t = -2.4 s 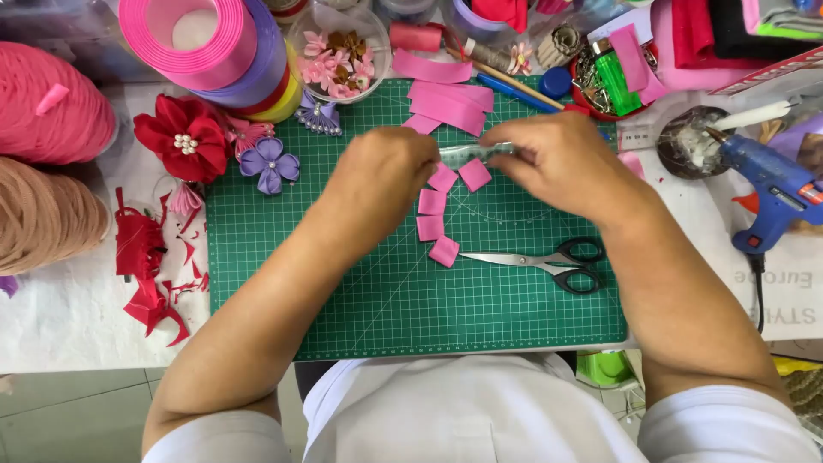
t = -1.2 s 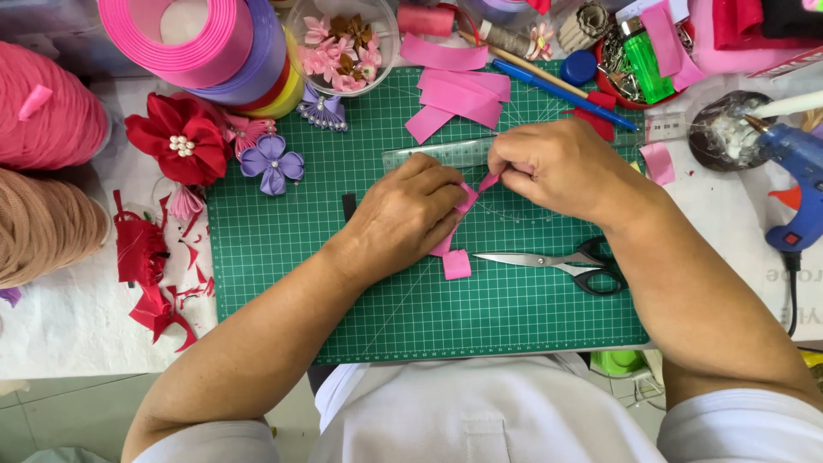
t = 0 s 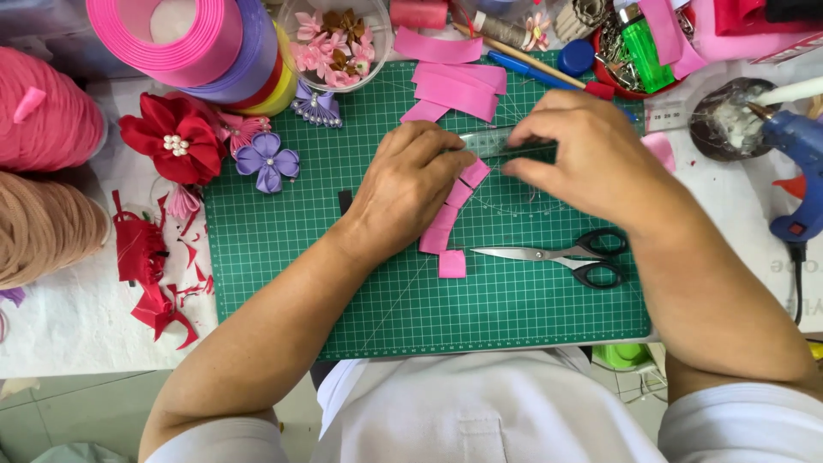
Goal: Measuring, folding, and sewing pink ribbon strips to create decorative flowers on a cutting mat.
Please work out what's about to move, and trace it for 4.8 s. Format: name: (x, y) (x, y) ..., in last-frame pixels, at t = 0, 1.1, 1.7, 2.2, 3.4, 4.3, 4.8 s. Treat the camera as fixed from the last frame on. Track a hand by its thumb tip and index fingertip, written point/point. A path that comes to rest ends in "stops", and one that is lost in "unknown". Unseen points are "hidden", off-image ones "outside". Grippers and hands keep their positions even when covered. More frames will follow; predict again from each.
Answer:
bunch of folded pink ribbon petals: (450, 212) (455, 219) (452, 203) (450, 206) (480, 166) (448, 181) (432, 179)
sewing needle with thread: hidden (484, 161) (482, 143) (481, 139) (490, 128) (490, 133) (497, 127)
left hand: (461, 166)/(472, 155) (478, 168)/(474, 163) (482, 149)/(477, 121) (476, 155)/(479, 102) (462, 150)/(464, 146) (471, 141)/(478, 125) (469, 139)/(473, 141)
right hand: (505, 172)/(509, 145) (485, 154)/(489, 156) (490, 147)/(489, 150) (493, 133)/(492, 138) (503, 124)/(504, 133) (508, 120)/(494, 126) (517, 119)/(505, 120)

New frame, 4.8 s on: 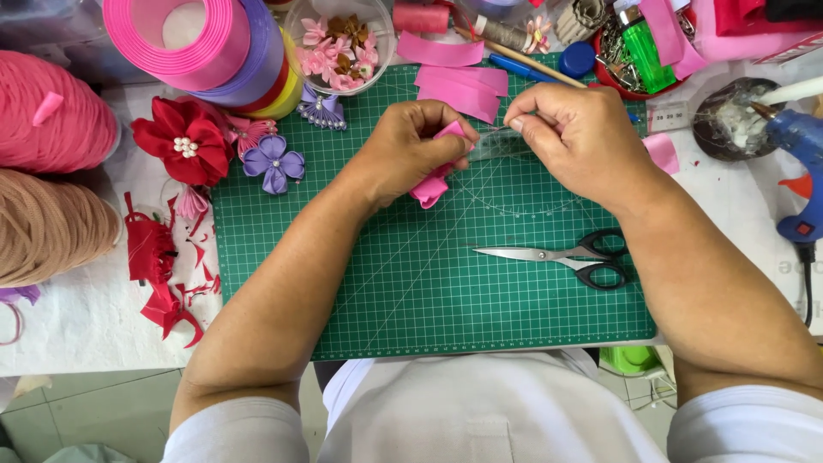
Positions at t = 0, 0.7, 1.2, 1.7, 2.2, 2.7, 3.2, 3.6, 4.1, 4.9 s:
bunch of folded pink ribbon petals: (435, 180) (436, 179) (445, 179) (460, 194) (475, 148) (474, 138) (480, 142) (478, 139) (476, 152) (471, 173)
sewing needle with thread: (499, 129) (502, 129) (510, 123) (505, 113) (520, 101) (484, 122) (489, 116) hidden hidden (493, 133)
left hand: (471, 141)/(475, 142) (463, 145)/(472, 114) (461, 146)/(468, 117) (474, 166)/(486, 168) (469, 107)/(468, 118) (464, 107)/(468, 115) (471, 112)/(473, 119) (465, 111)/(469, 118) (464, 115)/(472, 119) (479, 141)/(477, 149)
right hand: (518, 120)/(507, 121) (518, 120)/(510, 121) (530, 109)/(519, 112) (521, 91)/(514, 95) (532, 83)/(528, 88) (491, 120)/(484, 117) (502, 117)/(487, 108) (500, 127)/(498, 103) (507, 139)/(491, 136) (498, 124)/(497, 132)

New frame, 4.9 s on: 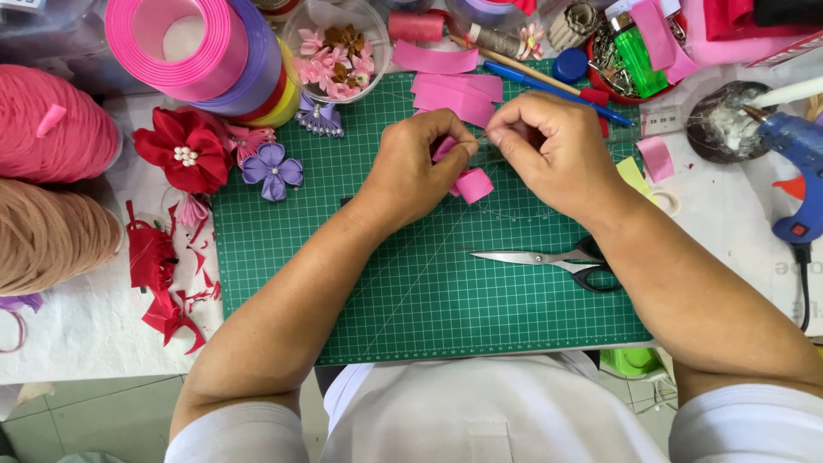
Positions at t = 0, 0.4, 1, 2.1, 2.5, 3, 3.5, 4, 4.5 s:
bunch of folded pink ribbon petals: (465, 177) (469, 183) (467, 190) (478, 141) (482, 138) (483, 131) (481, 154) (488, 131) (486, 133)
sewing needle with thread: (486, 138) (488, 137) (486, 164) hidden hidden hidden hidden hidden hidden
left hand: (473, 146)/(471, 154) (476, 151)/(474, 161) (473, 176)/(479, 121) (482, 134)/(477, 95) (474, 129)/(469, 95) (472, 128)/(457, 94) (476, 141)/(467, 101) (490, 133)/(449, 88) (476, 148)/(459, 75)
right hand: (491, 129)/(490, 137) (510, 139)/(486, 108) (492, 164)/(483, 162) (481, 134)/(480, 139) (480, 134)/(478, 134) (479, 127)/(480, 130) (480, 144)/(482, 139) (489, 119)/(485, 119) (484, 124)/(489, 132)

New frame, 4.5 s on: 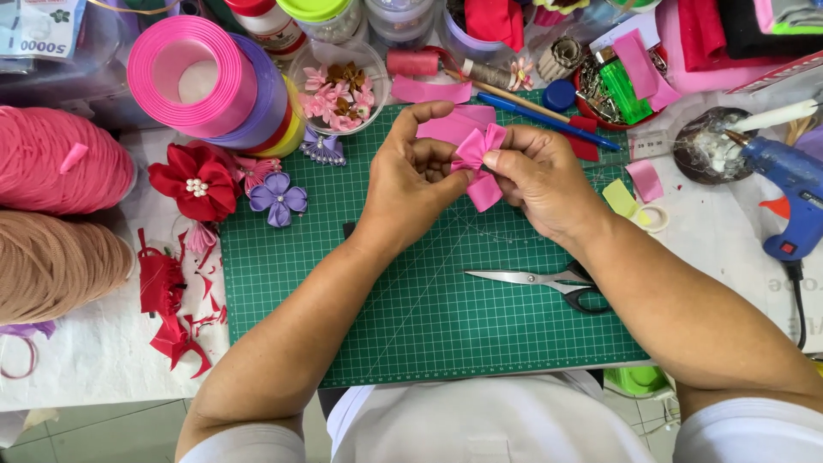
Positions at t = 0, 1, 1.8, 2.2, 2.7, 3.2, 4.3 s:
bunch of folded pink ribbon petals: (480, 162) (514, 15) (512, 35) (489, 50) (492, 27) (482, 27) (462, 41)
left hand: (471, 176)/(453, 109) (522, 48)/outside (508, 60)/outside (512, 57)/outside (509, 35)/outside (502, 36)/outside (486, 52)/outside
right hand: (478, 154)/(483, 161) (517, 41)/(505, 36) (499, 61)/(511, 50) (488, 68)/(492, 72) (496, 56)/(488, 36) (488, 57)/(492, 61) (475, 58)/(498, 57)

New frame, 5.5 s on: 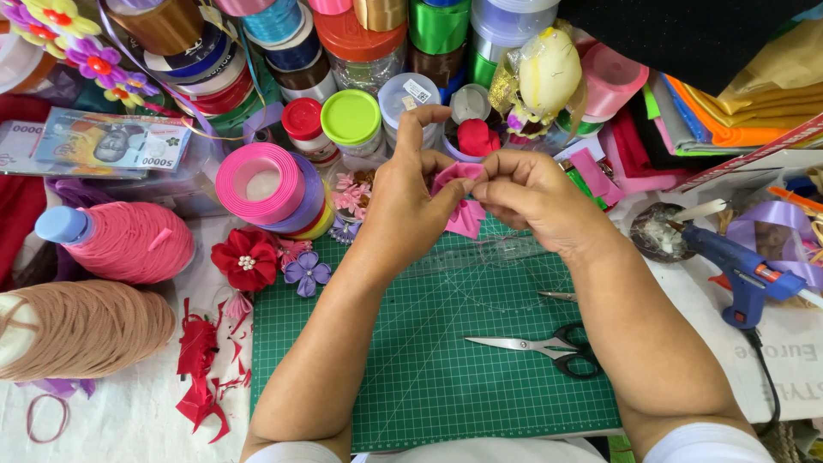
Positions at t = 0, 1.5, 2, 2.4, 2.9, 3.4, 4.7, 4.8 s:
bunch of folded pink ribbon petals: (458, 177) (493, 148) (491, 157) (490, 157) (513, 133) (507, 130) (485, 148) (486, 149)
left hand: (469, 182)/(450, 120) (487, 162)/(440, 120) (488, 175)/(442, 104) (486, 177)/(445, 102) (482, 176)/(494, 159) (485, 165)/(482, 167) (478, 155)/(429, 108) (481, 160)/(427, 106)
right hand: (474, 189)/(479, 193) (501, 145)/(504, 148) (495, 158)/(498, 153) (488, 153)/(487, 151) (522, 132)/(518, 131) (512, 137)/(511, 139) (492, 153)/(495, 155) (491, 149)/(494, 152)

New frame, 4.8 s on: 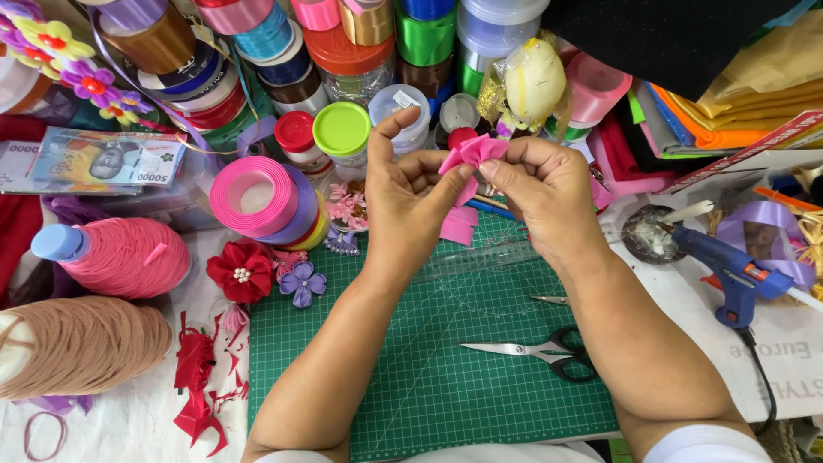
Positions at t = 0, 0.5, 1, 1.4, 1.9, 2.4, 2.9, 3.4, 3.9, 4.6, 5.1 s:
bunch of folded pink ribbon petals: (472, 157) (469, 164) (460, 172) (452, 166) (453, 170) (453, 182) (434, 167) (440, 171) (422, 269) stops
sewing needle with thread: hidden hidden hidden (470, 173) (469, 186) (471, 189) (475, 172) (479, 177) (490, 173) (498, 173) (488, 190)
left hand: (468, 168)/(414, 117) (468, 179)/(428, 103) (474, 179)/(446, 124) (468, 164)/(462, 154) (467, 169)/(461, 160) (469, 193)/(467, 174) (455, 179)/(456, 158) (461, 185)/(459, 165) (472, 259)/(474, 217) (461, 191)/(462, 186) (488, 197)/(487, 195)
right hand: (477, 157)/(480, 160) (477, 170)/(484, 168) (458, 182)/(469, 180) (455, 175)/(463, 173) (461, 188)/(463, 183) (468, 190)/(466, 185) (480, 175)/(479, 166) (486, 175)/(481, 175) (497, 167)/(493, 164) (509, 164)/(505, 159) (484, 178)/(481, 173)

